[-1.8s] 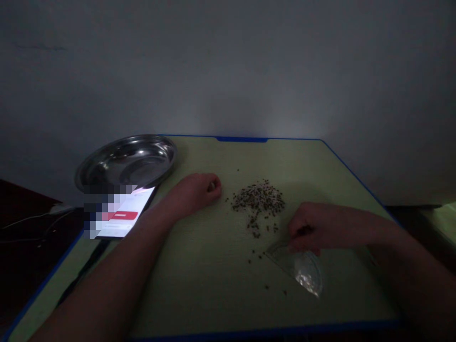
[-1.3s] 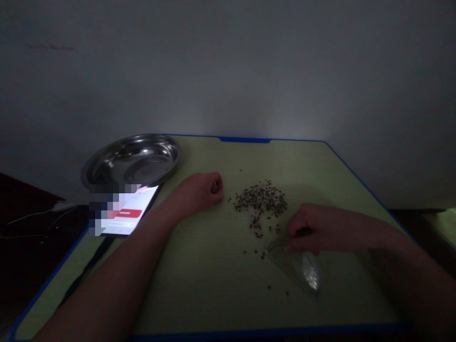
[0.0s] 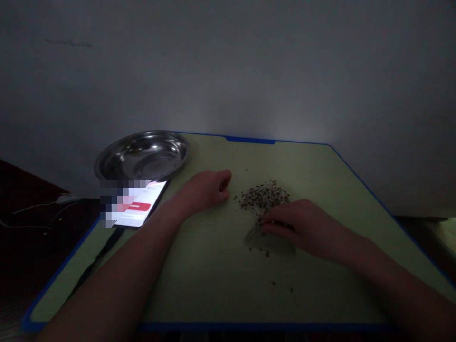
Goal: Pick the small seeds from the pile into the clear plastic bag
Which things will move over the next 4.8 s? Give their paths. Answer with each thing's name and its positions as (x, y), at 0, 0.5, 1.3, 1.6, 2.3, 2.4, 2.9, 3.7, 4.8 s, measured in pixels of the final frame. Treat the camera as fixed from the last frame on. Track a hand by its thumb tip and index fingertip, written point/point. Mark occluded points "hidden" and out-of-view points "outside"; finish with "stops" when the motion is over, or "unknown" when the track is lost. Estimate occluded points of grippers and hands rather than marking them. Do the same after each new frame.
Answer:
clear plastic protractor: (270, 240) (270, 276) (280, 293) (274, 300) (274, 311) (274, 310) (291, 218) (292, 182) (238, 179)
left hand: (222, 193)/(223, 192) (224, 191)/(226, 192) (217, 187)/(222, 189) (216, 190)/(220, 193) (214, 186)/(218, 193) (214, 186)/(218, 191) (222, 185)/(221, 185) (213, 181)/(217, 184) (213, 173)/(216, 182)
right hand: (263, 228)/(268, 233) (258, 263)/(268, 267) (268, 277)/(282, 277) (262, 287)/(275, 288) (261, 300)/(274, 303) (261, 300)/(276, 301) (285, 203)/(294, 215) (292, 169)/(300, 183) (231, 170)/(235, 172)

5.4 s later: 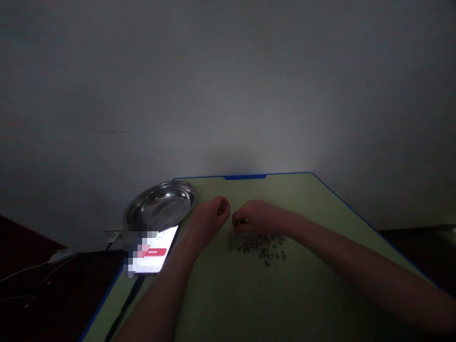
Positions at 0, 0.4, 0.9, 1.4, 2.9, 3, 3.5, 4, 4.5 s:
clear plastic protractor: (245, 238) (257, 238) (264, 256) (271, 231) (239, 198) (239, 205) (246, 233) (251, 215) (238, 232)
left hand: (226, 209)/(227, 210) (229, 208)/(229, 213) (228, 215)/(228, 214) (228, 217)/(228, 218) (227, 203)/(223, 213) (227, 202)/(222, 214) (228, 205)/(222, 219) (217, 215)/(217, 216) (218, 214)/(219, 207)
right hand: (235, 231)/(236, 231) (253, 228)/(251, 229) (266, 253)/(264, 256) (272, 225)/(270, 228) (242, 197)/(239, 198) (240, 203)/(237, 205) (245, 229)/(241, 234) (254, 214)/(249, 216) (241, 231)/(236, 234)

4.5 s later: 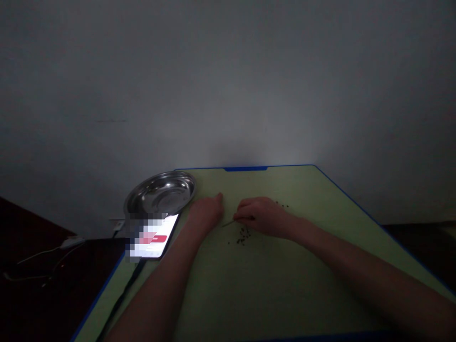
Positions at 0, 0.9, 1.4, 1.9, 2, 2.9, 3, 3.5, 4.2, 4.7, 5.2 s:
clear plastic protractor: (237, 222) (259, 227) (287, 226) (287, 237) (292, 239) (284, 253) (284, 257) (274, 262) (272, 248) stops
left hand: (218, 204)/(219, 198) (225, 203)/(222, 205) (230, 204)/(225, 202) stops
right hand: (239, 221)/(235, 224) (263, 222)/(255, 221) (285, 219)/(278, 223) (284, 230)/(280, 234) (289, 234)/(287, 237) (282, 242)/(281, 247) (281, 246)/(281, 251) (271, 250)/(268, 254) (268, 237)/(265, 240) (269, 240)/(264, 242) (267, 241)/(263, 244)

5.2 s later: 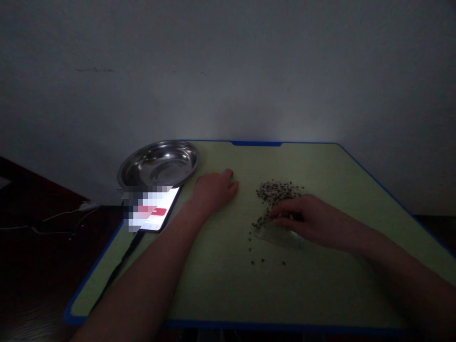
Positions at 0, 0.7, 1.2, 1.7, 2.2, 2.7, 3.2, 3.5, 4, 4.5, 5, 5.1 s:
clear plastic protractor: (279, 234) (284, 232) (283, 232) (282, 231) (281, 229) (278, 228) (268, 229) (265, 247) (272, 280) (274, 304) (276, 305) (277, 305)
right hand: (275, 222)/(269, 225) (274, 221)/(267, 226) (274, 220)/(269, 226) (276, 216)/(269, 220) (273, 217)/(266, 221) (270, 218)/(264, 221) (265, 221)/(257, 222) (258, 236)/(254, 237) (262, 268)/(264, 269) (264, 297)/(267, 297) stops

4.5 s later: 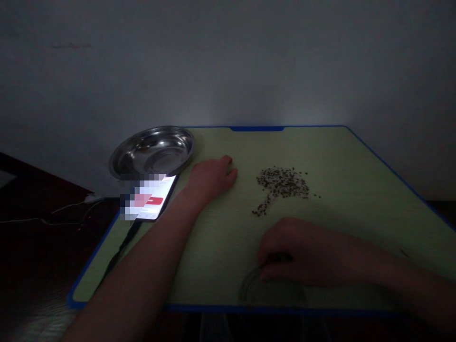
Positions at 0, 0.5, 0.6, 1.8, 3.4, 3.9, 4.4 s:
clear plastic protractor: (272, 289) (274, 291) (276, 290) (278, 281) (263, 276) (268, 288) (272, 291)
right hand: (263, 283)/(266, 282) (264, 283)/(267, 282) (266, 284)/(267, 282) (270, 274)/(269, 271) (254, 264)/(252, 261) (255, 281)/(253, 277) (261, 287)/(261, 283)

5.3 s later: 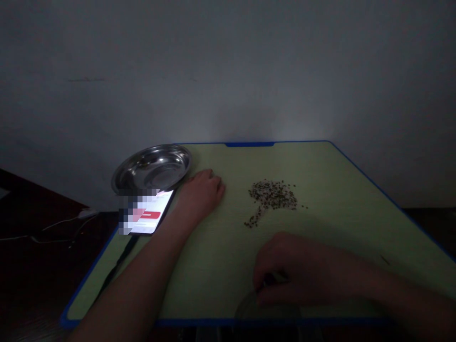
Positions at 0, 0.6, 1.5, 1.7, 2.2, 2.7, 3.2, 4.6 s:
clear plastic protractor: (268, 309) (308, 176) (294, 177) (305, 184) (314, 217) (319, 229) (321, 251) (272, 278)
left hand: (223, 185)/(219, 188) (226, 182)/(222, 177) (225, 182)/(218, 168) stops
right hand: (259, 309)/(256, 303) (309, 164)/(312, 173) (286, 171)/(286, 169) (298, 178)/(302, 185) (312, 207)/(319, 215) (319, 215)/(327, 226) (319, 234)/(328, 246) (263, 262)/(263, 266)

